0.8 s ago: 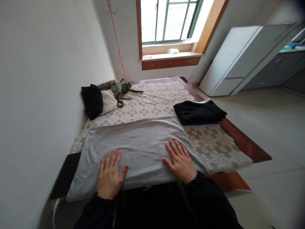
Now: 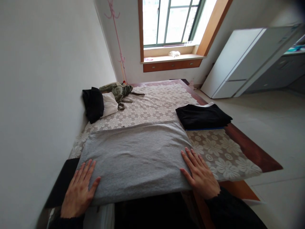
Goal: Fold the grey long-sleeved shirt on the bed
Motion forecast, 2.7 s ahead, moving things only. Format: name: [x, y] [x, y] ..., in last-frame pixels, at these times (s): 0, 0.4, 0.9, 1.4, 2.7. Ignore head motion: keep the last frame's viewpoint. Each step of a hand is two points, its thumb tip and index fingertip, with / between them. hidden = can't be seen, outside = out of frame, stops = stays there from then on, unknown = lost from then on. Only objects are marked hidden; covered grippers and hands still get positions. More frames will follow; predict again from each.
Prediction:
left hand: [99, 180]/[94, 162] [98, 179]/[94, 162] [135, 158]/[136, 145] [122, 146]/[120, 136] [129, 146]/[130, 137]
right hand: [182, 169]/[182, 152] [181, 174]/[182, 154] [143, 156]/[141, 143] [150, 142]/[153, 131] [147, 144]/[147, 133]

